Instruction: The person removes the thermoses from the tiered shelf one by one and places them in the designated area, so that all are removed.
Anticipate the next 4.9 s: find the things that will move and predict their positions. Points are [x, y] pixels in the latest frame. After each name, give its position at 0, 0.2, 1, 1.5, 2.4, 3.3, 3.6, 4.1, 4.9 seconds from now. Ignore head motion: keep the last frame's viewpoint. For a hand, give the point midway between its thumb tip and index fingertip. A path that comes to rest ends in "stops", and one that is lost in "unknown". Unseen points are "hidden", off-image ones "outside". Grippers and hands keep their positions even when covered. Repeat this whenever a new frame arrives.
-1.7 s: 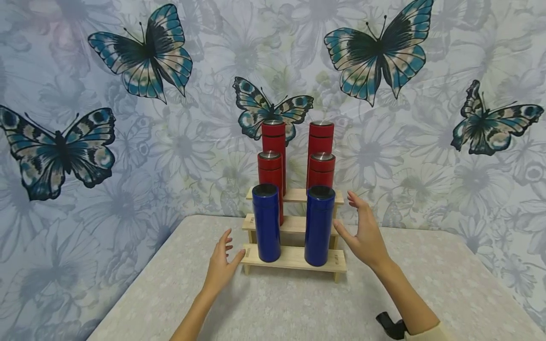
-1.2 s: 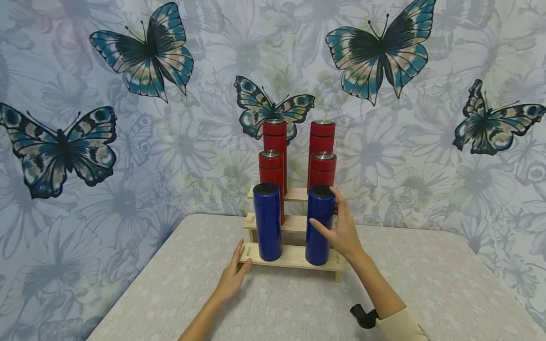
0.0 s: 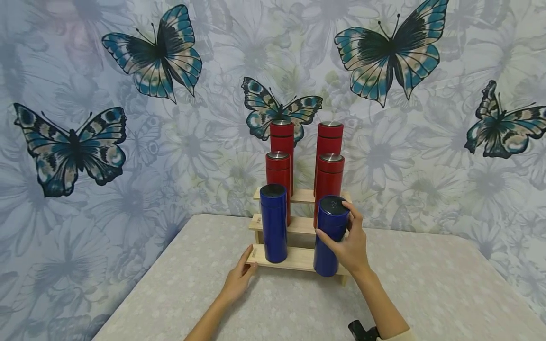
blue thermos: [330, 237] [347, 230] [379, 215] [376, 222] stops
blue thermos: [274, 224] [274, 224] [274, 224] [274, 224] [274, 224] [274, 223] [274, 224] [279, 229] [378, 200]
right hand: [325, 218] [346, 211] [378, 194] [373, 202] [349, 210] [269, 225] [270, 224] [275, 229] [372, 206]

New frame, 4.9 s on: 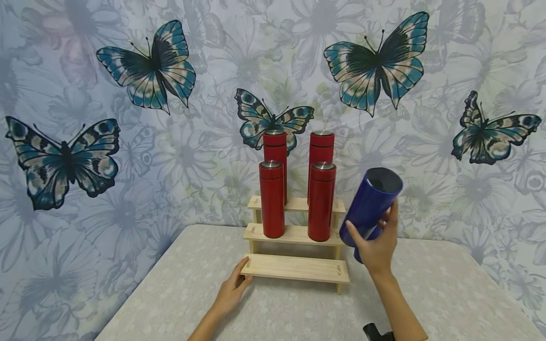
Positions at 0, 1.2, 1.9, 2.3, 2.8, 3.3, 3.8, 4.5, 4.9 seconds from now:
blue thermos: [369, 207] [413, 233] [411, 232] [404, 239] stops
glossy red thermos: [321, 202] [321, 202] [321, 202] [321, 202] [321, 202] [321, 202] [321, 201] [333, 215] [355, 225]
right hand: [364, 213] [409, 232] [411, 238] [403, 231] [354, 211] [319, 203] [317, 199] [328, 218] [351, 230]

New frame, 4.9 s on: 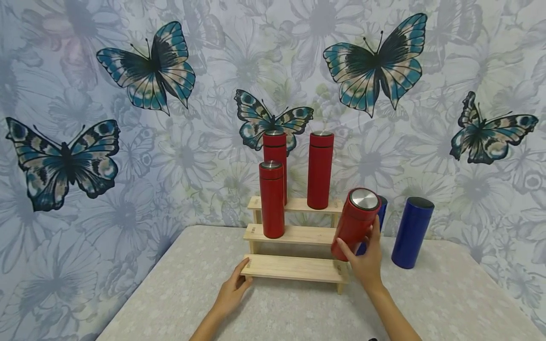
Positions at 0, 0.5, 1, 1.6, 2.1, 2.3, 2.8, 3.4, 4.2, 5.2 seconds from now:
glossy red thermos: [355, 224] [405, 237] [433, 250] [434, 258] stops
right hand: [351, 229] [400, 241] [428, 251] [428, 257] [431, 256] [438, 252] [398, 248] [337, 231] [303, 199] [273, 196]

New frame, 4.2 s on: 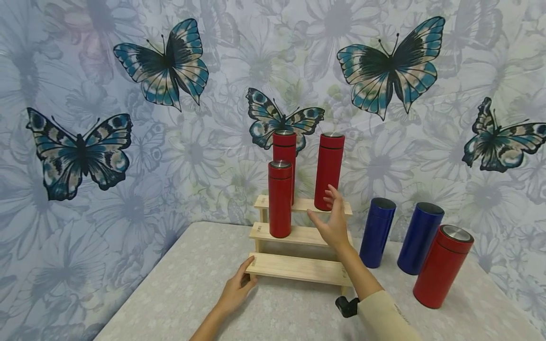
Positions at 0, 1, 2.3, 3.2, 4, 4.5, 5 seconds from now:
glossy red thermos: [280, 199] [280, 199] [284, 203] [334, 225] [391, 250] [395, 259] [394, 259]
right hand: [311, 199] [281, 196] [280, 201] [333, 229] [391, 251] [395, 258] [395, 258]

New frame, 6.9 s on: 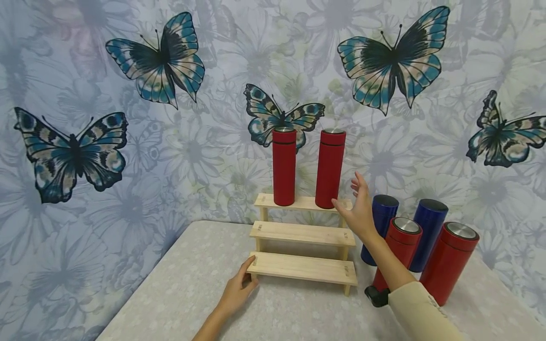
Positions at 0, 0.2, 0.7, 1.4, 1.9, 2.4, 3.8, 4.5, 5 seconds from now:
matte red thermos: [329, 169] [329, 169] [329, 168] [330, 170] [333, 183] [358, 211] [479, 300] stops
right hand: [338, 185] [334, 178] [326, 170] [326, 167] [329, 182] [356, 212] [474, 289] [463, 302] unknown

